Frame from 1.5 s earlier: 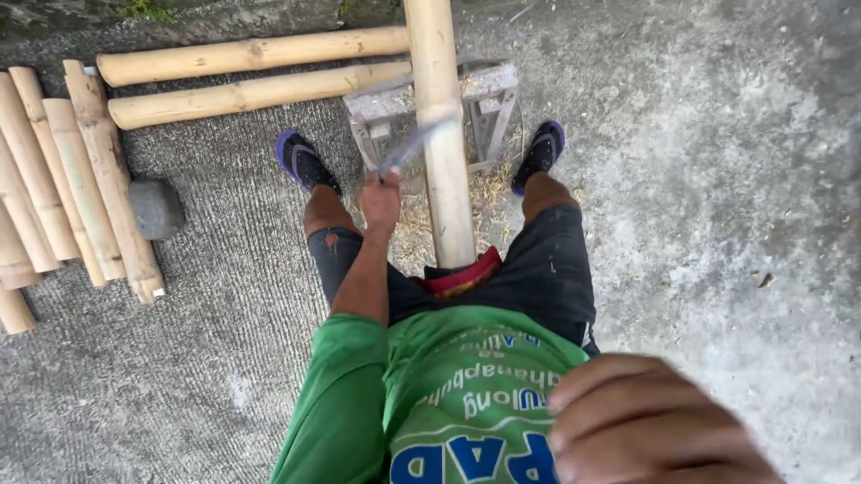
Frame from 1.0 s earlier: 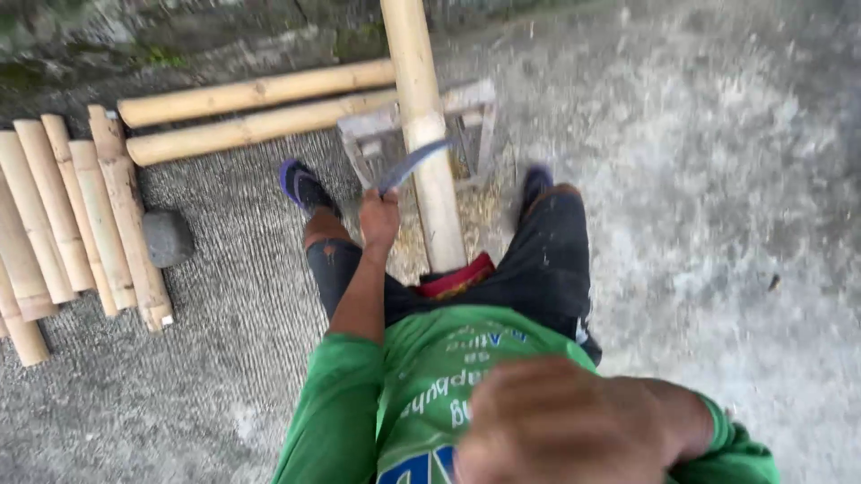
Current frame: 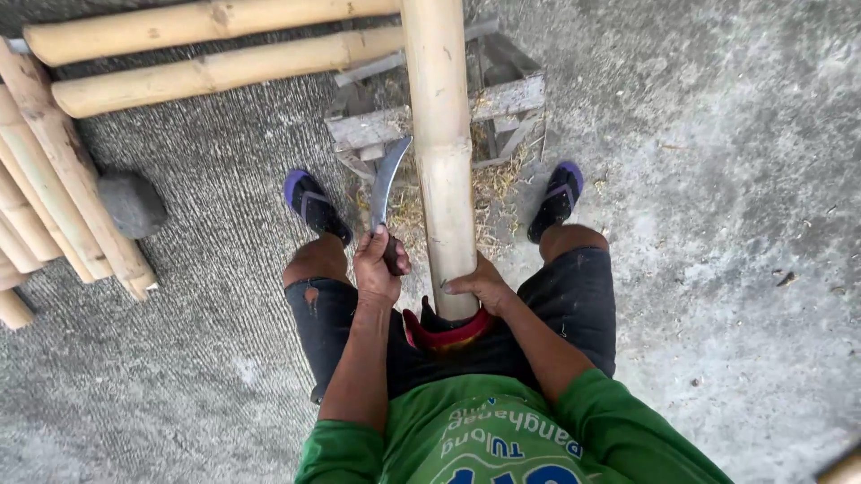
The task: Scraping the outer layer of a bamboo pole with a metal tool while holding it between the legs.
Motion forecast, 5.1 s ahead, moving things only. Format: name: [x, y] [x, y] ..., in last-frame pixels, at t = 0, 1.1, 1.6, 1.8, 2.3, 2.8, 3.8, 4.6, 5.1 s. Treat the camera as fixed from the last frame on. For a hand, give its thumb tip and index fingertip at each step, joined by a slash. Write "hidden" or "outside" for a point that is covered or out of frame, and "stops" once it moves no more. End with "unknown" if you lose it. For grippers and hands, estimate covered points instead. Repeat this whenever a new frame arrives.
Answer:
curved metal knife: [383, 191] [372, 204] [349, 140] [367, 92] [381, 57] [379, 48] [360, 7] [388, 49] [392, 97]
long thick bamboo pole: [443, 151] [446, 147] [432, 130] [430, 134] [416, 159] stops
left hand: [380, 226]/[385, 235] [374, 239]/[376, 249] [318, 169]/[308, 171] [335, 116]/[323, 112] [367, 74]/[361, 92] [366, 72]/[364, 83] [358, 11]/[346, 8] [367, 75]/[359, 78] [367, 118]/[359, 124]
right hand: [445, 289]/[446, 251] [433, 274]/[484, 244] [428, 272]/[479, 238] [434, 269]/[465, 238] [435, 33]/[441, 34] [424, 29]/[435, 20] unknown

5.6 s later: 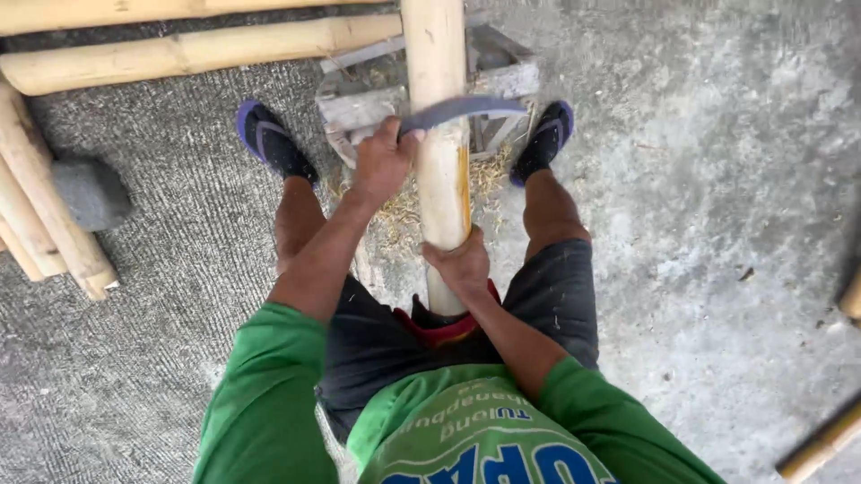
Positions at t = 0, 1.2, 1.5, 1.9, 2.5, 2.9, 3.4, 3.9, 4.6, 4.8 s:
curved metal knife: [451, 109] [411, 72] [426, 99] [430, 116] [440, 122] [438, 132] [398, 63] [437, 125] [436, 115] [440, 124]
left hand: [409, 116]/[403, 117] [406, 124]/[394, 124] [396, 121]/[389, 128] [386, 127]/[393, 120] [401, 133]/[401, 140] [407, 148]/[401, 148] [377, 107]/[379, 114] [383, 125]/[390, 124] [398, 124]/[398, 134] [394, 131]/[395, 140]

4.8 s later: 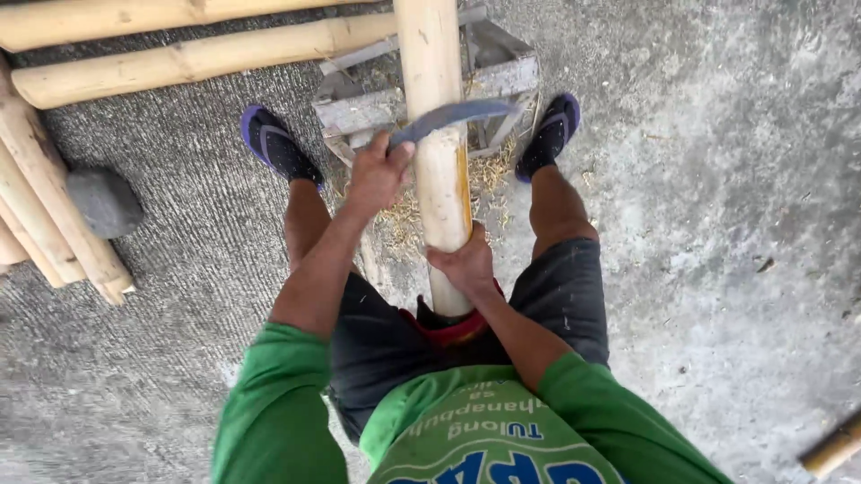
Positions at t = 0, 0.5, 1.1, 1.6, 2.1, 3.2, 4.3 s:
curved metal knife: [444, 116] [447, 109] [438, 93] [451, 114] [451, 142] [446, 137] [459, 117]
left hand: [397, 124]/[399, 134] [406, 131]/[403, 140] [400, 108]/[395, 117] [402, 127]/[395, 132] [400, 138]/[401, 143] [413, 157]/[412, 156] [424, 123]/[411, 119]
right hand: [424, 248]/[464, 224] [426, 250]/[466, 224] [426, 249]/[464, 226] [428, 248]/[468, 224] [425, 248]/[465, 222] [431, 245]/[471, 218] [443, 259]/[478, 231]

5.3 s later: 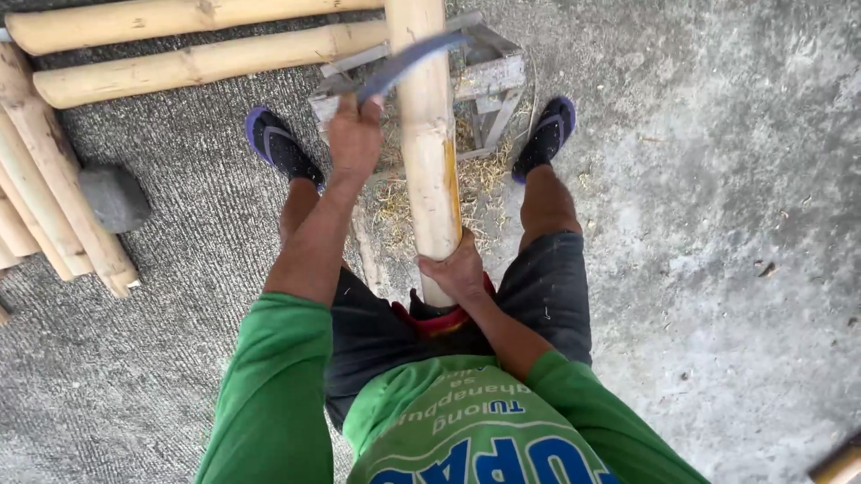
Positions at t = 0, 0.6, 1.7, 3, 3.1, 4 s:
curved metal knife: [401, 63] [436, 110] [406, 73] [389, 55] [430, 110] [396, 56]
left hand: [387, 100]/[383, 102] [396, 120]/[389, 124] [392, 120]/[394, 123] [376, 110]/[383, 115] [385, 117]/[389, 120] [384, 108]/[386, 119]

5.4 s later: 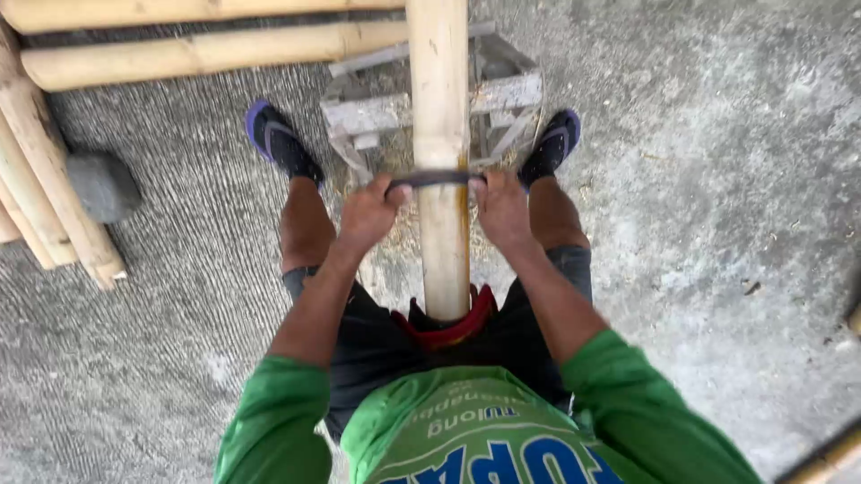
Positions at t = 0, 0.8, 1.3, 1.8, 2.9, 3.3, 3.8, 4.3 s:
curved metal knife: [433, 177] [432, 105] [439, 168] [435, 127] [428, 135] [433, 142] [433, 154] [434, 147]
left hand: [409, 189]/[393, 190] [408, 128]/[395, 124] [412, 180]/[400, 173] [411, 158]/[403, 158] [411, 159]/[406, 171] [401, 167]/[403, 163] [409, 168]/[404, 171] [406, 148]/[400, 152]
right hand: [475, 176]/[485, 170] [479, 122]/[492, 119] [480, 170]/[491, 160] [476, 128]/[488, 122] [458, 130]/[471, 120] [465, 132]/[478, 127] [468, 141]/[481, 133] [475, 136]/[489, 132]

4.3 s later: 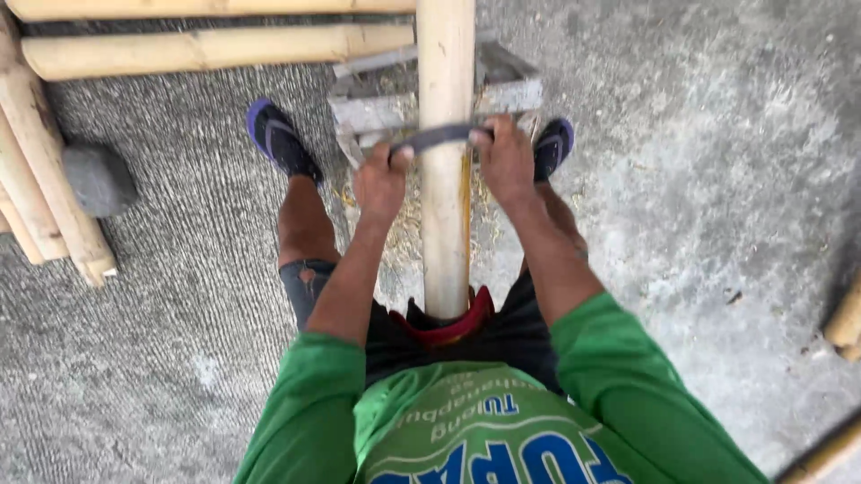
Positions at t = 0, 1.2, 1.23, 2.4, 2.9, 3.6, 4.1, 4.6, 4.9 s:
curved metal knife: [433, 137] [437, 124] [437, 117] [438, 155] [436, 152] [428, 111] [430, 145] [437, 134] [442, 157]
left hand: [405, 137]/[399, 141] [410, 144]/[396, 137] [409, 138]/[396, 135] [411, 151]/[399, 148] [403, 147]/[399, 143] [407, 150]/[407, 152] [391, 153]/[397, 153] [406, 146]/[394, 149] [410, 145]/[402, 148]
right hand: [473, 127]/[487, 124] [478, 130]/[488, 129] [478, 131]/[487, 130] [481, 148]/[494, 145] [478, 139]/[489, 137] [469, 123]/[484, 114] [469, 132]/[483, 127] [480, 136]/[494, 134] [480, 140]/[490, 141]

